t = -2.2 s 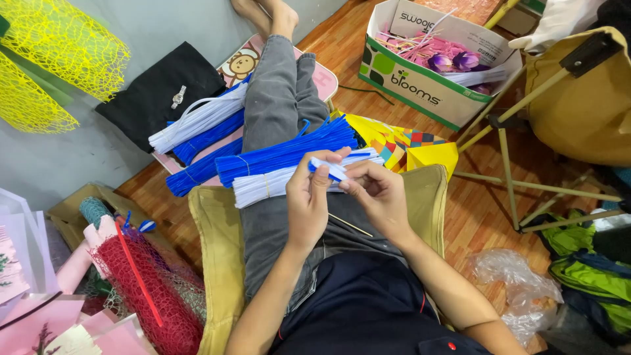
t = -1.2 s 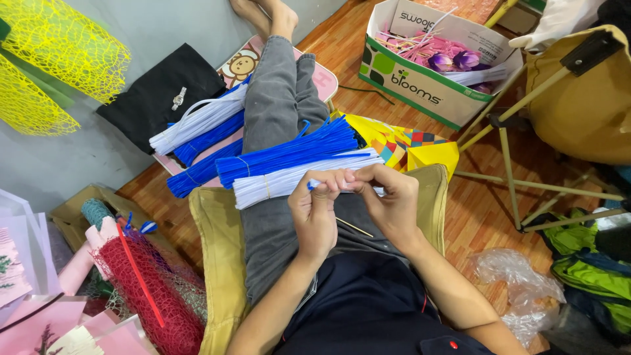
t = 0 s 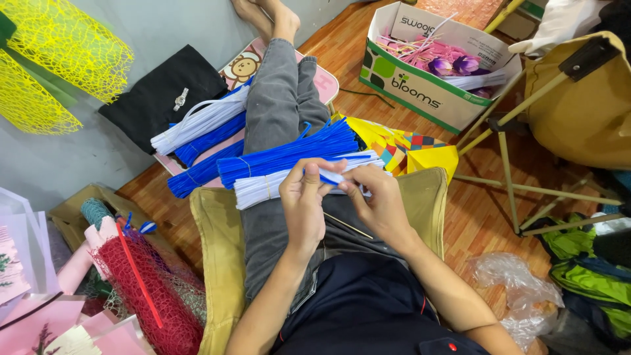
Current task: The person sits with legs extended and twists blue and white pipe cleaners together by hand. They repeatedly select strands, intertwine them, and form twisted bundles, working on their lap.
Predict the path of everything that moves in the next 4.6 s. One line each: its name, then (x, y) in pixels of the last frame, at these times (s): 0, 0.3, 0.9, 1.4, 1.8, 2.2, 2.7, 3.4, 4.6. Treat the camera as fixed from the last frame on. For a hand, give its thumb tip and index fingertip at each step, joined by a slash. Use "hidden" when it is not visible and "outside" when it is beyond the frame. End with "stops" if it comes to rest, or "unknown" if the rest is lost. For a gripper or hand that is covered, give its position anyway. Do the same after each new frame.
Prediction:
folded blue and white pipe cleaner bunch: (328, 177) (331, 171) (330, 171) (323, 165) (284, 149) (280, 147) (300, 155) (334, 177) (220, 165)
single blue pipe cleaner: (353, 158) (353, 158) (353, 158) hidden hidden hidden (337, 220) (352, 189) (278, 189)
left hand: (311, 160)/(331, 168) (316, 161)/(335, 156) (337, 162)/(342, 154) (336, 160)/(345, 156) (292, 145)/(299, 141) (284, 141)/(290, 139) (309, 154)/(314, 149) (343, 176)/(348, 167) (215, 162)/(240, 162)
right hand: (340, 181)/(341, 183) (343, 175)/(340, 166) (347, 176)/(345, 170) (344, 170)/(342, 164) (328, 154)/(324, 149) (323, 155)/(323, 154) (388, 183)/(386, 191) (342, 197)/(347, 190) (325, 203)/(323, 202)

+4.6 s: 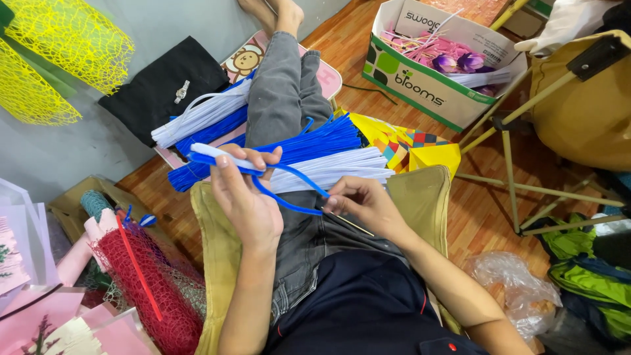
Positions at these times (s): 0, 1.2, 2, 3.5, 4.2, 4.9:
folded blue and white pipe cleaner bunch: (223, 160) (209, 166) (199, 162) (216, 155) (295, 161) (303, 158)
single blue pipe cleaner: (281, 185) (278, 188) (273, 192) (285, 187) (368, 221) (387, 218)
left hand: (218, 157)/(243, 157) (208, 167)/(236, 162) (198, 163)/(226, 159) (206, 149)/(222, 150) (291, 157)/(306, 155) (328, 161)/(327, 152)
right hand: (327, 200)/(326, 199) (316, 208)/(314, 204) (314, 209)/(311, 212) (332, 209)/(340, 220) (329, 194)/(315, 189) (344, 184)/(340, 185)

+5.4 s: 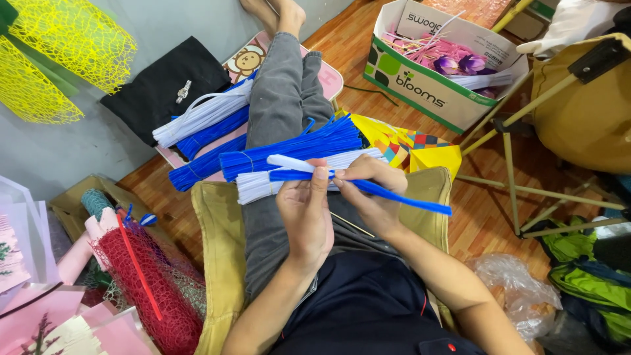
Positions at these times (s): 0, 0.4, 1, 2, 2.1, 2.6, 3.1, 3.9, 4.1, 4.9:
folded blue and white pipe cleaner bunch: (295, 169) (298, 227) (286, 161) (304, 178) (307, 178) (341, 136) (363, 146) (334, 146) (336, 153) (322, 140)
single blue pipe cleaner: (394, 196) (364, 185) (338, 169) (346, 176) (346, 179) (360, 163) (321, 193) (310, 170) (312, 170) (298, 161)
left hand: (323, 166)/(322, 158) (334, 235)/(339, 228) (317, 162)/(309, 161) (342, 173)/(333, 171) (346, 178)/(335, 176) (357, 184)/(362, 146) (346, 165)/(347, 157) (328, 155)/(333, 155) (329, 160)/(331, 157) (312, 152)/(315, 154)
right hand: (333, 177)/(338, 175) (344, 206)/(347, 207) (347, 203)/(340, 190) (346, 177)/(347, 177) (346, 181)/(346, 179) (364, 164)/(358, 153) (358, 174)/(366, 150) (366, 171)/(374, 167) (370, 165)/(382, 163) (360, 207)/(356, 181)

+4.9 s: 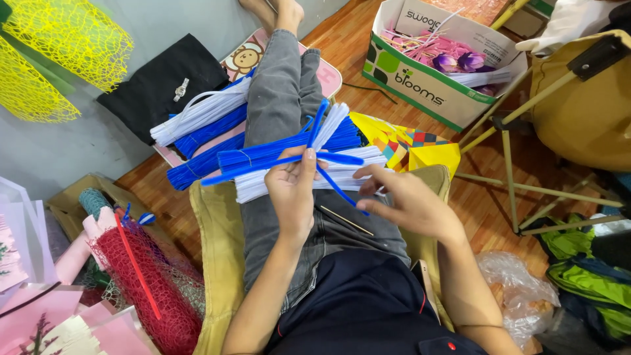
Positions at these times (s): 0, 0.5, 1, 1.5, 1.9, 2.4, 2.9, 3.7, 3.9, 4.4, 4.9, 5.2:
folded blue and white pipe cleaner bunch: (321, 138) (306, 133) (321, 165) (350, 189) (345, 175) hidden hidden hidden hidden hidden hidden hidden
single blue pipe cleaner: (298, 160) (273, 153) (315, 148) (348, 171) (343, 166) (357, 173) (335, 198) (353, 177) (368, 197) (366, 198) (367, 200) (354, 198)
thin wooden stick: (347, 220) (341, 219) (346, 218) (414, 128) (425, 117) (402, 102) (336, 261) (358, 231) (363, 223) (364, 245) (359, 226) (350, 240)
left hand: (311, 150)/(314, 152) (293, 141)/(293, 144) (316, 152)/(314, 161) (347, 176)/(342, 179) (339, 172)/(331, 172) (339, 173)/(343, 183) (323, 158)/(322, 164) (342, 165)/(341, 164) (359, 175)/(357, 177) (356, 183)/(357, 186) (360, 189)/(359, 190) (345, 183)/(347, 182)
right hand: (360, 205)/(355, 180) (354, 225)/(357, 220) (368, 211)/(365, 213) (421, 140)/(400, 129) (426, 133)/(406, 129) (419, 119)/(413, 109) (367, 250)/(357, 252) (386, 194)/(384, 197) (401, 221)/(388, 228) (389, 227)/(380, 239) (391, 217)/(384, 225) (382, 230)/(378, 232)

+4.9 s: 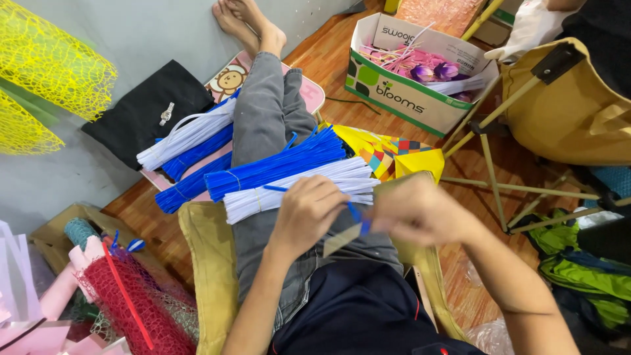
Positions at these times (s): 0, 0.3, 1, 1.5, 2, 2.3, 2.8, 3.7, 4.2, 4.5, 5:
folded blue and white pipe cleaner bunch: hidden hidden hidden hidden hidden (367, 207) (379, 214) (371, 211) (373, 209) (327, 172) (272, 157)
single blue pipe cleaner: (353, 211) (340, 210) (344, 198) (349, 203) (358, 196) (367, 199) (363, 189) (353, 195) (357, 191) (316, 199) (302, 175)
thin wooden stick: (345, 238) (339, 251) (344, 228) (347, 213) (346, 207) (346, 202) (349, 192) (344, 199) (379, 181) (410, 144) (368, 174)
left hand: (345, 201)/(345, 201) (331, 196)/(333, 195) (336, 195)/(335, 201) (343, 193)/(342, 196) (350, 196)/(352, 195) (359, 198)/(363, 195) (366, 194)/(366, 196) (360, 199)/(360, 200) (362, 196)/(360, 199) (311, 169)/(306, 175) (268, 174)/(268, 170)
right hand: (376, 226)/(370, 234) (370, 239)/(366, 241) (377, 194)/(372, 199) (374, 209)/(376, 209) (381, 198)/(384, 202) (379, 201)/(378, 206) (388, 186)/(378, 180) (365, 189)/(368, 185) (378, 181)/(388, 178) (444, 139)/(434, 150) (373, 187)/(370, 184)

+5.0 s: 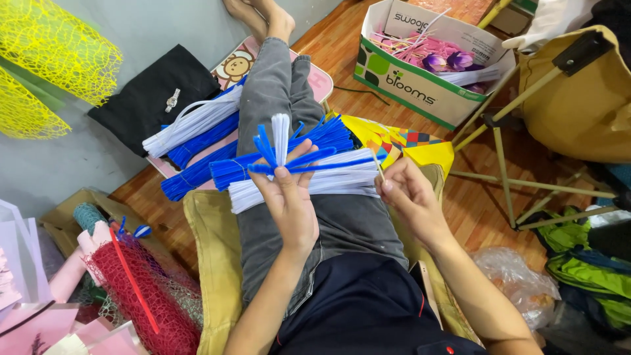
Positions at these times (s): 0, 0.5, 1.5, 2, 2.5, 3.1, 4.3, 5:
folded blue and white pipe cleaner bunch: (280, 148) (286, 152) (395, 206) (315, 145) (394, 264) (397, 241) (306, 176) (355, 181)
single blue pipe cleaner: (311, 168) (319, 170) (365, 189) (330, 196) (391, 186) (373, 180) (366, 183) (344, 200)
thin wooden stick: (379, 168) (399, 141) (355, 151) (330, 243) hidden hidden hidden hidden
left hand: (276, 166)/(276, 162) (282, 175)/(279, 174) (379, 203)/(379, 205) (317, 161)/(317, 155) (392, 239)/(397, 238) (378, 210)/(383, 213) (339, 189)/(340, 191) (351, 182)/(343, 179)
right hand: (383, 181)/(380, 178) (397, 165)/(384, 146) (377, 162)/(371, 159) (358, 232)/(348, 237) (402, 145)/(401, 146) (381, 154)/(380, 157) (394, 190)/(394, 179) (360, 204)/(360, 202)

